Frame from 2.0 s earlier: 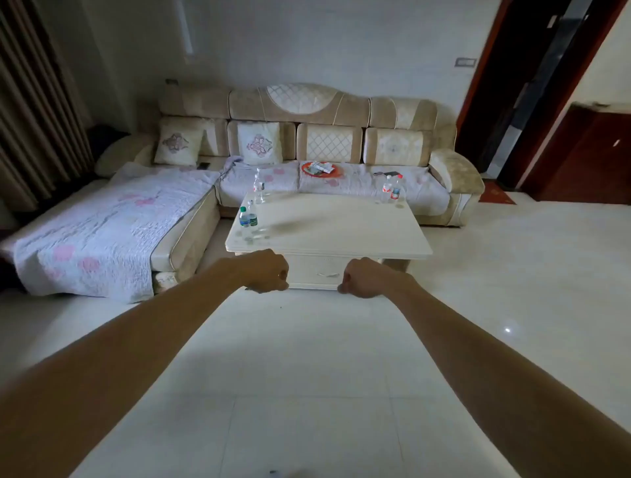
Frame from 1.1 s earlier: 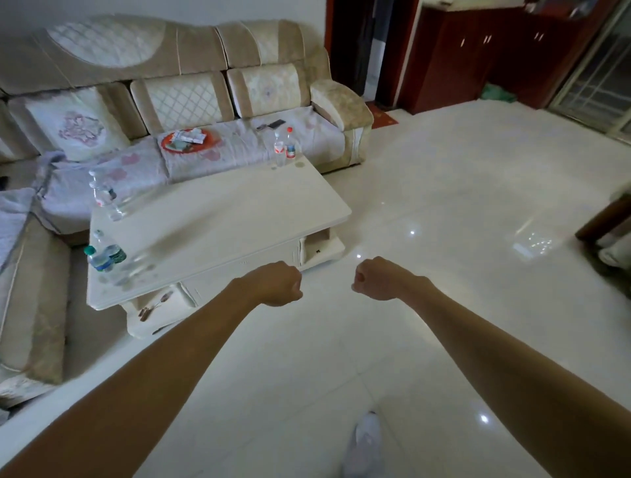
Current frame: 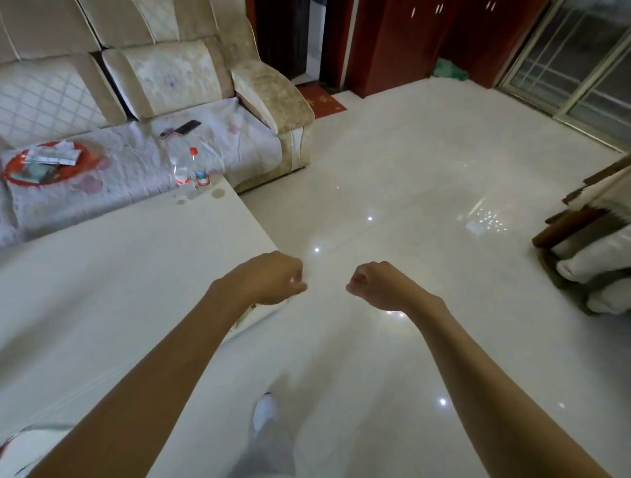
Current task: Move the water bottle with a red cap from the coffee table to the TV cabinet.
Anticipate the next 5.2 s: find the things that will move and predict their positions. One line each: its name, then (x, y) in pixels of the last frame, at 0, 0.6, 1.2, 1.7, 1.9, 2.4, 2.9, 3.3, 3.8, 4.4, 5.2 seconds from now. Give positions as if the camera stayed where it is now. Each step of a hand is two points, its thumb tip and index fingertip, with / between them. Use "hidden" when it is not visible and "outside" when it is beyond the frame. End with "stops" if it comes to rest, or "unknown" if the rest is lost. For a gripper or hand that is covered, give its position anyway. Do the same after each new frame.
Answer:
water bottle with red cap: (199, 168) (199, 168) (199, 168) (199, 168) (199, 168) (199, 168) (199, 168) (199, 168) (199, 168) (201, 166) (180, 118)
left hand: (307, 284)/(299, 280) (319, 192)/(312, 194) (359, 140)/(351, 146) (341, 106)/(335, 112) (325, 91)/(319, 97) (289, 81)/(283, 89) (273, 80)/(268, 89) (235, 92)/(235, 101) (209, 114)/(212, 120) (202, 132)/(207, 138) (201, 111)/(201, 118)
right hand: (350, 283)/(359, 292) (365, 190)/(374, 200) (381, 140)/(383, 145) (357, 109)/(359, 114) (336, 94)/(338, 99) (293, 78)/(295, 82) (268, 75)/(268, 80) (231, 77)/(233, 80) (203, 111)/(201, 116) (209, 155)/(190, 162) (185, 104)/(173, 113)

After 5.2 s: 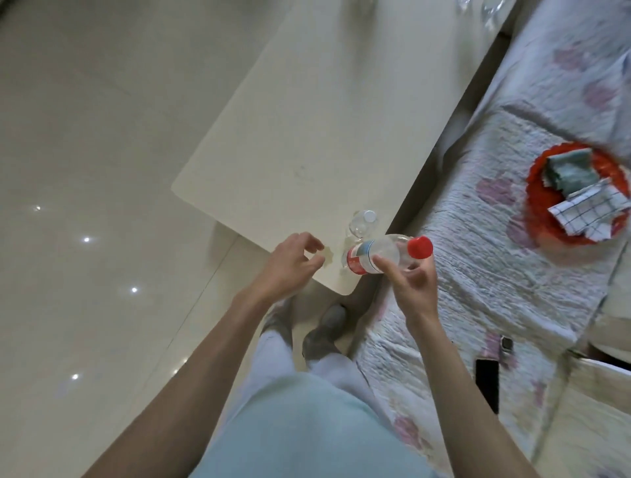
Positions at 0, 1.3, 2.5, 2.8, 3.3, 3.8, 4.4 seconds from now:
water bottle with red cap: (386, 253) outside outside outside outside outside outside
left hand: (324, 251)/(323, 246) outside outside outside outside outside outside
right hand: (372, 256)/(397, 243) outside outside outside outside outside outside

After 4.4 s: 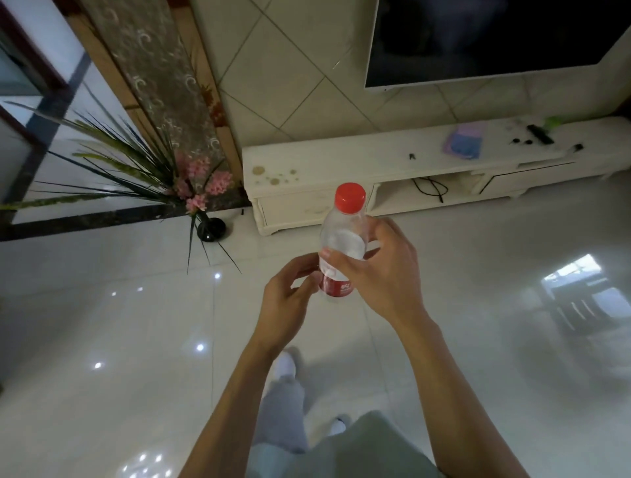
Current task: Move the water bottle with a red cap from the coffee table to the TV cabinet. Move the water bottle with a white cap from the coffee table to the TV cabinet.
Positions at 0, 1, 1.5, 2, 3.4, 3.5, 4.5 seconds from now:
water bottle with red cap: (343, 241) (317, 68) (341, 30) (332, 41) (313, 118) (313, 116) (325, 70)
left hand: (315, 271)/(324, 255) (306, 111)/(312, 106) (329, 67)/(330, 66) (324, 75)/(323, 74) (305, 130)/(310, 131) (306, 127)/(309, 128) (358, 90)/(356, 97)
right hand: (325, 248)/(354, 223) (309, 78)/(329, 75) (332, 41)/(344, 43) (324, 50)/(334, 51) (308, 131)/(315, 129) (309, 129)/(316, 127) (372, 103)/(372, 109)

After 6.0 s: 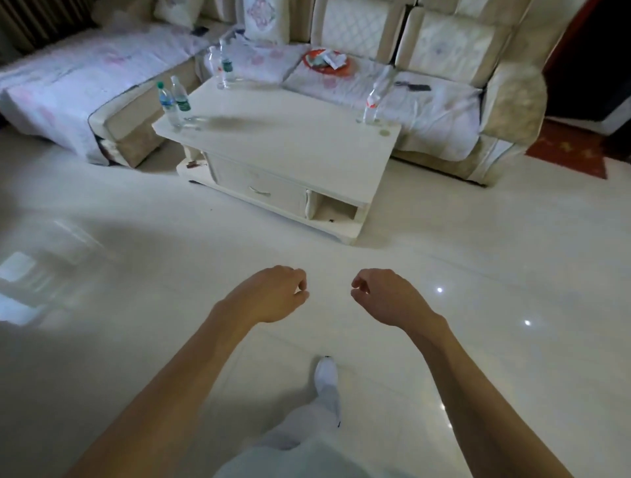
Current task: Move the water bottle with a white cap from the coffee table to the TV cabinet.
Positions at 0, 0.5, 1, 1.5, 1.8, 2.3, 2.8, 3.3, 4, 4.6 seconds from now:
left hand: (308, 288)/(302, 287) (393, 218)/(386, 219) (439, 182)/(427, 183) (510, 129)/(494, 132) (508, 102)/(493, 106) (475, 60)/(463, 65) (470, 31)/(458, 37) (466, 24)/(457, 32) (404, 56)/(400, 63) (387, 80)/(386, 85)
right hand: (354, 288)/(355, 285) (434, 231)/(434, 233) (476, 199)/(475, 199) (535, 139)/(529, 139) (525, 113)/(520, 113) (494, 65)/(490, 67) (489, 32)/(485, 35) (476, 25)/(470, 29) (417, 50)/(411, 55) (384, 95)/(374, 91)

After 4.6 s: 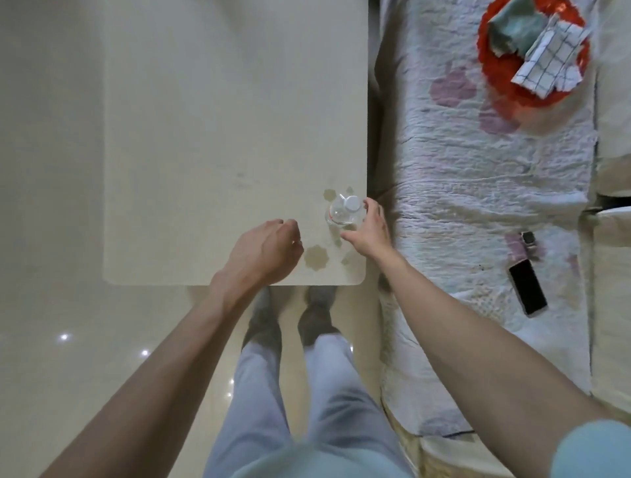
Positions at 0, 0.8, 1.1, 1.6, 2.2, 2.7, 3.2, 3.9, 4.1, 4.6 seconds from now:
water bottle with white cap: (345, 212) (343, 202) (214, 188) outside hidden hidden hidden hidden hidden hidden
left hand: (295, 235)/(294, 236) (249, 246)/(257, 244) (204, 295)/(162, 241) outside unknown
right hand: (341, 234)/(363, 202) (323, 227)/(356, 174) (139, 299)/(169, 120) unknown

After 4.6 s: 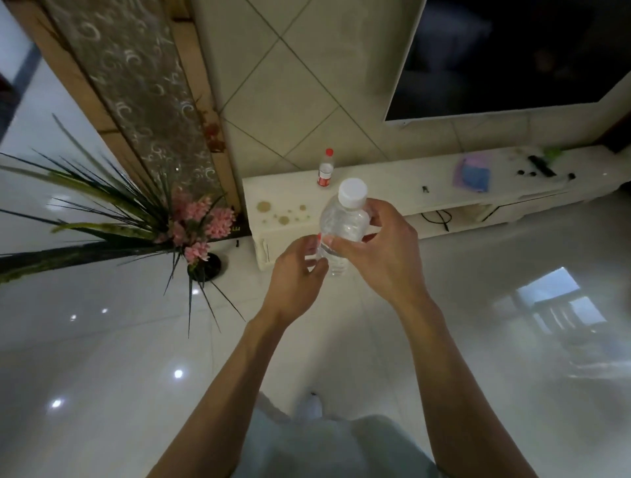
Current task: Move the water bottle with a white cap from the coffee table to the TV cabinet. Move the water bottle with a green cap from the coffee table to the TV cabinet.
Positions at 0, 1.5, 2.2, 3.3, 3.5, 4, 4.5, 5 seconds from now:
water bottle with white cap: (343, 227) (362, 123) (345, 166) (343, 161) stops
left hand: (324, 253)/(324, 234) (356, 137)/(353, 138) (346, 177)/(338, 174) (346, 136)/(342, 141) (360, 102)/(356, 107) (425, 107)/(424, 112) (492, 156)/(493, 161) (561, 289)/(556, 288)
right hand: (323, 236)/(355, 200) (357, 117)/(364, 111) (346, 169)/(348, 162) (386, 114)/(386, 119) (409, 103)/(409, 108) (447, 132)/(447, 138) (502, 183)/(503, 191) (586, 334)/(584, 345)

